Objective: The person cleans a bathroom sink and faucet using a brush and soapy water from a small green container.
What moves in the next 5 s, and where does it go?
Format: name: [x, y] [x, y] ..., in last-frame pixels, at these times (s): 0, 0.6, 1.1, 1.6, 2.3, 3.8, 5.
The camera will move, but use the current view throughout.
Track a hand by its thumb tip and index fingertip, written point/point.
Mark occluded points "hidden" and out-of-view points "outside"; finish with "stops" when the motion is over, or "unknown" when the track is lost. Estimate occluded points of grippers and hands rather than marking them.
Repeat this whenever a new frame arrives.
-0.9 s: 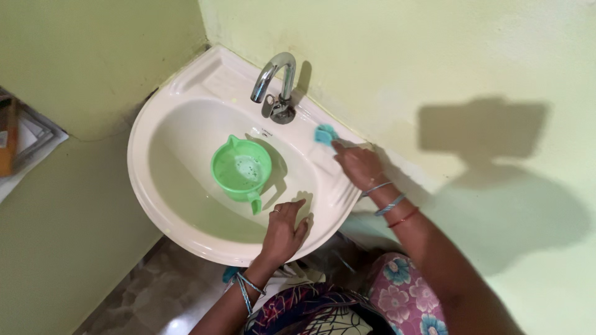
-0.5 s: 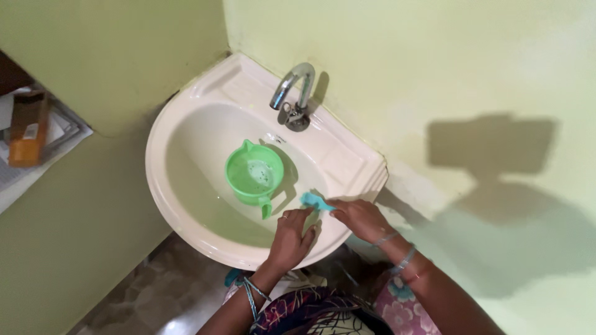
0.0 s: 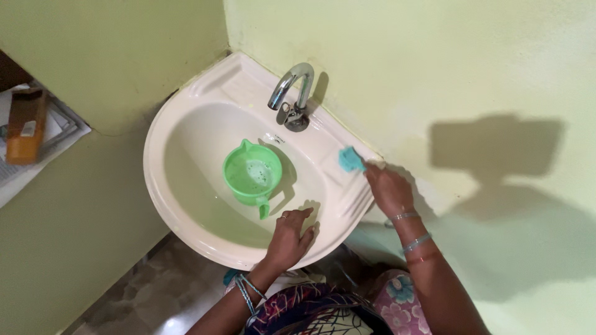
turquoise scrub brush: [353, 161] [328, 135] [342, 187] [362, 150] [385, 165] [342, 176] [344, 180]
left hand: [311, 230]/[311, 209] [309, 229]/[307, 210] [310, 230]/[309, 210] [309, 228]/[309, 209] [310, 229]/[309, 210] [324, 234]/[322, 207] [285, 240]/[282, 214]
right hand: [366, 174]/[364, 165] [340, 145]/[339, 137] [358, 194]/[353, 186] [373, 167]/[373, 153] [395, 182]/[396, 170] [358, 184]/[354, 176] [354, 197]/[356, 186]

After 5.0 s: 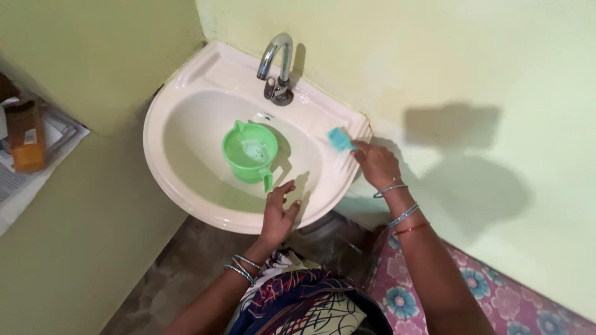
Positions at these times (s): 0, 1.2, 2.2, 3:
turquoise scrub brush: [342, 141] [327, 199] [361, 189] [369, 163]
left hand: [298, 203]/[292, 181] [282, 202]/[285, 190] [324, 193]/[320, 179] [327, 194]/[322, 180]
right hand: [354, 154]/[353, 145] [338, 222]/[338, 201] [371, 209]/[372, 192] [377, 180]/[378, 167]

